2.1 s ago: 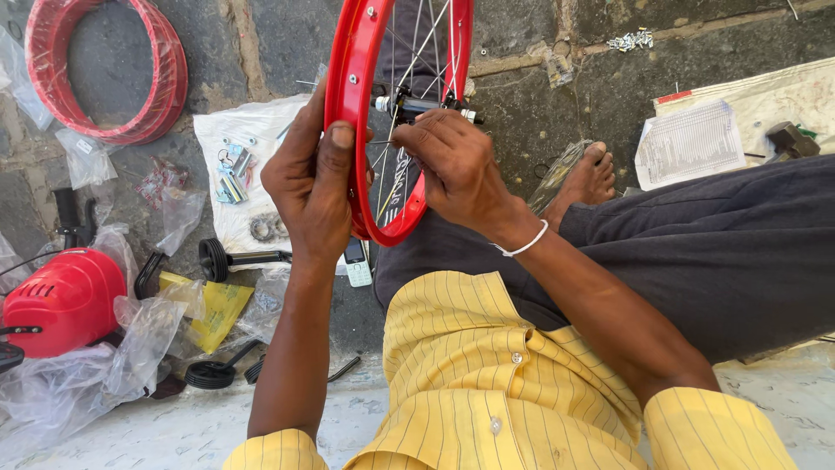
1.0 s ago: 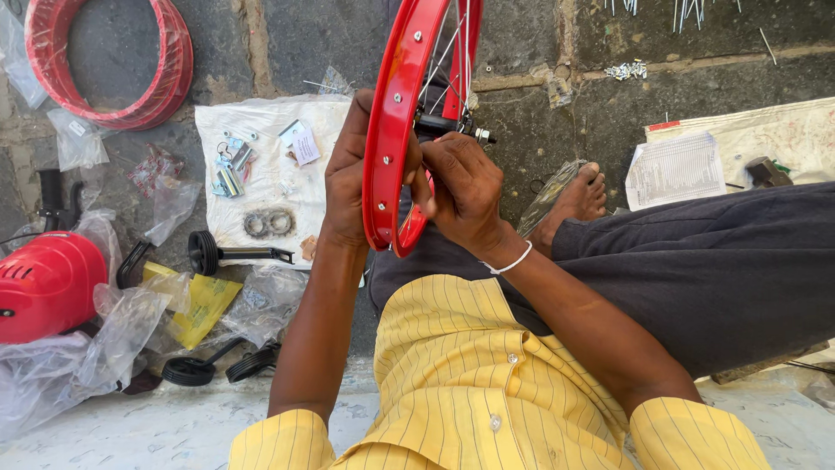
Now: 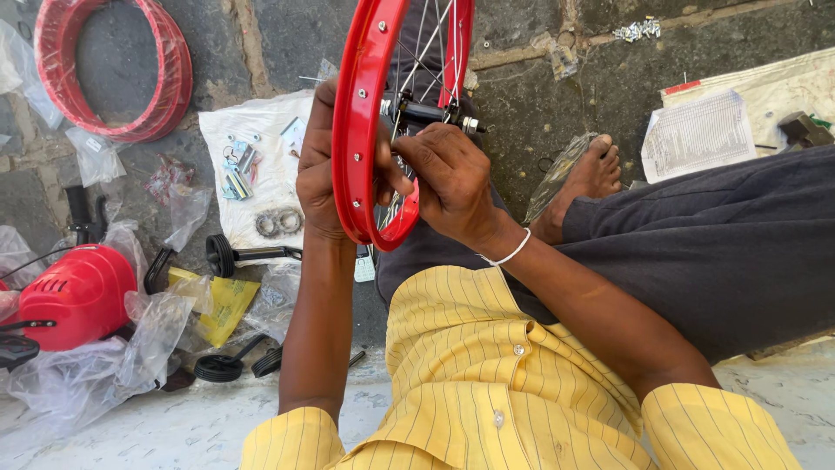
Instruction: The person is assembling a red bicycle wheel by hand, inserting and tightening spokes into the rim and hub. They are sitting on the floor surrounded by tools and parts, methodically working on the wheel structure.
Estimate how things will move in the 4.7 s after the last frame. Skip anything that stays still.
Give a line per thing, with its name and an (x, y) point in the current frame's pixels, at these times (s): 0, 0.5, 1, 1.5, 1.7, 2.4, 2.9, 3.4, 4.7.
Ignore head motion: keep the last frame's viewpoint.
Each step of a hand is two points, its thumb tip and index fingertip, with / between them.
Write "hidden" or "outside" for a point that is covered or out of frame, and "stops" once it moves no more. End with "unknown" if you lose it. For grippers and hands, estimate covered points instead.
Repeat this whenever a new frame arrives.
red spoked bicycle wheel: (404, 104) (410, 108) (403, 117) (371, 106) (371, 105) (357, 118) (369, 107) (386, 100) (403, 98)
left hand: (358, 151)/(351, 86) (368, 151)/(355, 86) (316, 121)/(360, 105) (275, 144)/(300, 114) (267, 156)/(295, 122) (270, 177)/(297, 144) (288, 136)/(299, 89) (313, 123)/(316, 72) (352, 134)/(343, 56)
right hand: (414, 161)/(399, 140) (411, 162)/(403, 141) (397, 170)/(390, 148) (456, 109)/(453, 97) (453, 120)/(451, 113) (472, 89)/(470, 67) (368, 148)/(367, 124) (392, 205)/(376, 189) (406, 157)/(394, 131)

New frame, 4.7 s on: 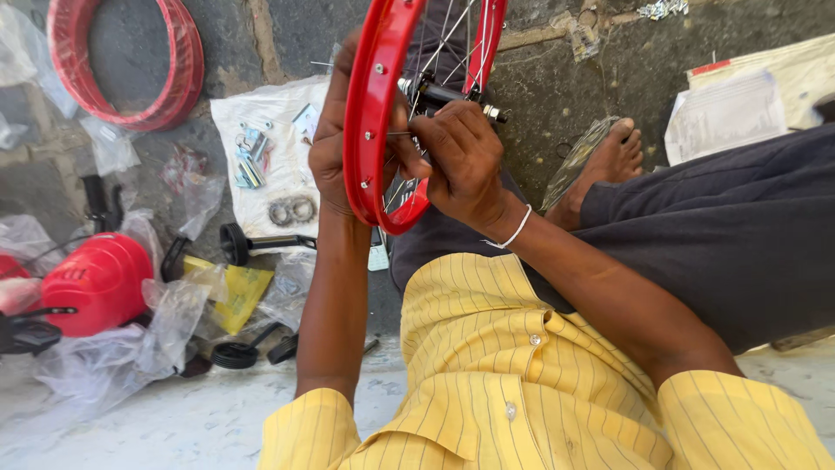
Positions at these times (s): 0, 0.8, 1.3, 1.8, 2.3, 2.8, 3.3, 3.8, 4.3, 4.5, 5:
red spoked bicycle wheel: (423, 89) (425, 78) (429, 76) (427, 76) (420, 53) (415, 57) (401, 60) (341, 68) (341, 46) (351, 34) (387, 33)
left hand: (372, 127)/(361, 46) (341, 119)/(369, 107) (342, 123)/(367, 128) (348, 115)/(373, 92) (432, 151)/(401, 113) (454, 180)/(429, 139) (452, 156)/(414, 127) (410, 157)/(358, 131) (410, 173)/(353, 130) (426, 163)/(375, 109) (467, 147)/(426, 91)
right hand: (424, 149)/(413, 122) (418, 143)/(407, 114) (424, 140)/(411, 112) (422, 135)/(409, 106) (413, 115)/(407, 39) (395, 111)/(395, 20) (420, 125)/(413, 80) outside/(608, 1) (683, 11)/(690, 8) (682, 11)/(690, 10) (664, 18)/(680, 32)

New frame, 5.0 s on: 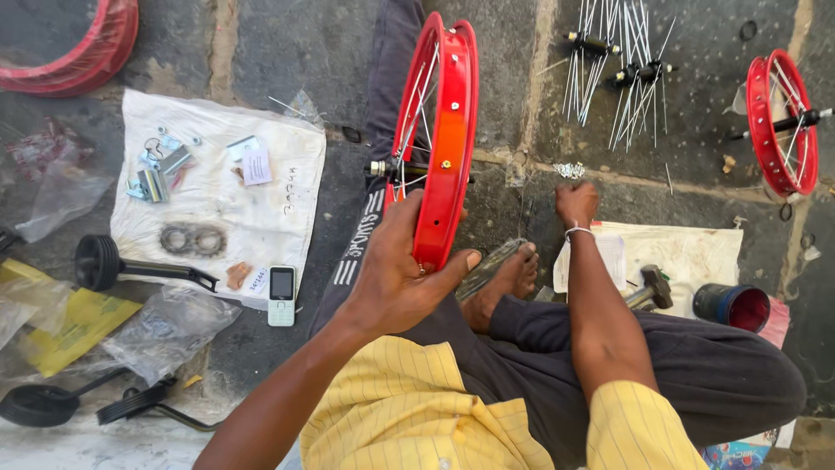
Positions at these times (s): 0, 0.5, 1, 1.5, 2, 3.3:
red spoked bicycle wheel: (432, 146) (431, 182) (423, 195) (422, 199) (435, 201) (397, 213)
small silver spoke nipple: hidden (481, 244) (475, 261) (467, 264) hidden hidden
left hand: (472, 259)/(450, 203) (497, 277)/(475, 229) (498, 286)/(485, 232) (483, 283)/(481, 243) (488, 284)/(485, 242) (355, 233)/(351, 199)
right hand: (562, 180)/(569, 193) (494, 241)/(484, 220) (486, 262)/(488, 229) (473, 268)/(473, 259) (475, 271)/(479, 257) (363, 99)/(396, 125)

